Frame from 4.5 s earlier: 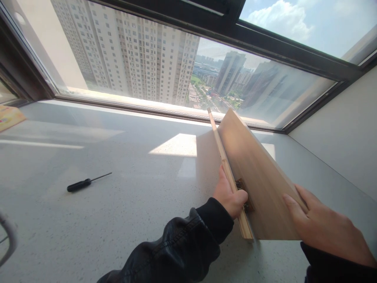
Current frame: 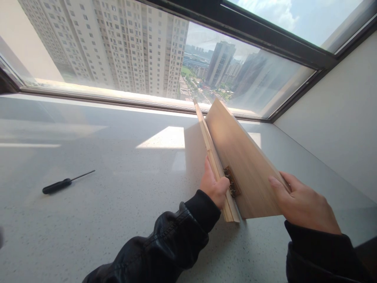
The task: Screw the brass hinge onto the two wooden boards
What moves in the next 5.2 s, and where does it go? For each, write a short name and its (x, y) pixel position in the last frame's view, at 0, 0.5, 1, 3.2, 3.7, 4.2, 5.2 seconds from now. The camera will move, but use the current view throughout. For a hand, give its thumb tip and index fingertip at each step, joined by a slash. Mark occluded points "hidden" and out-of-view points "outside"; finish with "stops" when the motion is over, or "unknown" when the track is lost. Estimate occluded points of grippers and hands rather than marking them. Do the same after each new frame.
pair of wooden boards joined by a brass hinge: (229, 159) (229, 158) (227, 157) (224, 156) (225, 162) (224, 164) (165, 180)
right hand: (275, 174)/(276, 176) (271, 174)/(274, 174) (264, 183)/(275, 175) (265, 181)/(271, 182) (279, 178)/(277, 187) (278, 185)/(276, 191) (208, 203)/(215, 204)

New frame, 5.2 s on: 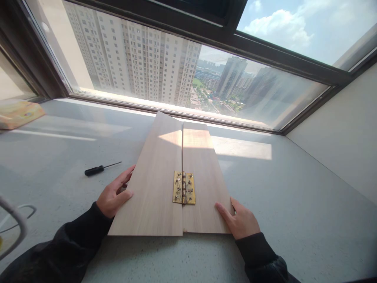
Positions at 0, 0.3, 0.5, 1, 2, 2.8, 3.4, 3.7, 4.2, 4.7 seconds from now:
black-handled screwdriver: (101, 168) (101, 168) (101, 168) (101, 168) hidden (193, 188) (208, 172) (207, 175) (200, 165) (198, 169)
right hand: (218, 202)/(224, 206) (213, 208)/(222, 205) (213, 216)/(222, 207) (210, 220)/(220, 208) (200, 171)/(203, 183) (188, 192)/(192, 182) (206, 167)/(202, 168) (205, 171)/(201, 172) (198, 164)/(200, 162) (194, 169)/(199, 170)

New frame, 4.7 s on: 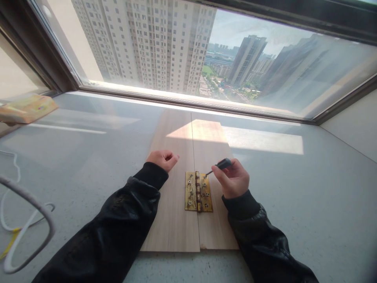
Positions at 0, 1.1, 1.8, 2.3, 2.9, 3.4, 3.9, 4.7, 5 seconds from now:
right hand: (212, 166)/(219, 167) (208, 169)/(216, 170) (211, 169)/(215, 170) (209, 168)/(215, 175) (213, 167)/(215, 162) (228, 159)/(233, 153) (221, 164)/(225, 158) (219, 149)/(214, 153) (218, 151)/(223, 165)

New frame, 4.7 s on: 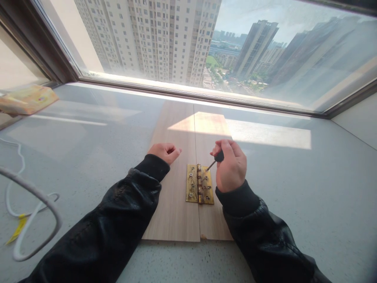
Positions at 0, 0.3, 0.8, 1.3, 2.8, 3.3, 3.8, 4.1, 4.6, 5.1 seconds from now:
right hand: (223, 141)/(217, 145) (222, 143)/(227, 158) (221, 145)/(214, 147) (215, 152)/(219, 166) (217, 154)/(220, 162) (222, 143)/(216, 149) (217, 154)/(220, 164) (215, 150)/(214, 155) (211, 153)/(219, 167) (217, 146)/(212, 154)

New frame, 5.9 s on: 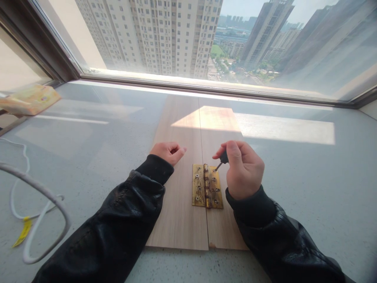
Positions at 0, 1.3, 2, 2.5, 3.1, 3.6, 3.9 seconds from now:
black-handled screwdriver: (223, 160) (225, 164) (224, 163) (227, 167) (231, 163) (233, 166) (233, 166)
right hand: (228, 143)/(222, 151) (227, 154)/(226, 161) (224, 153)/(223, 157) (227, 155)/(231, 169) (229, 153)/(246, 171) (224, 163)/(241, 172) (227, 164)/(241, 171)

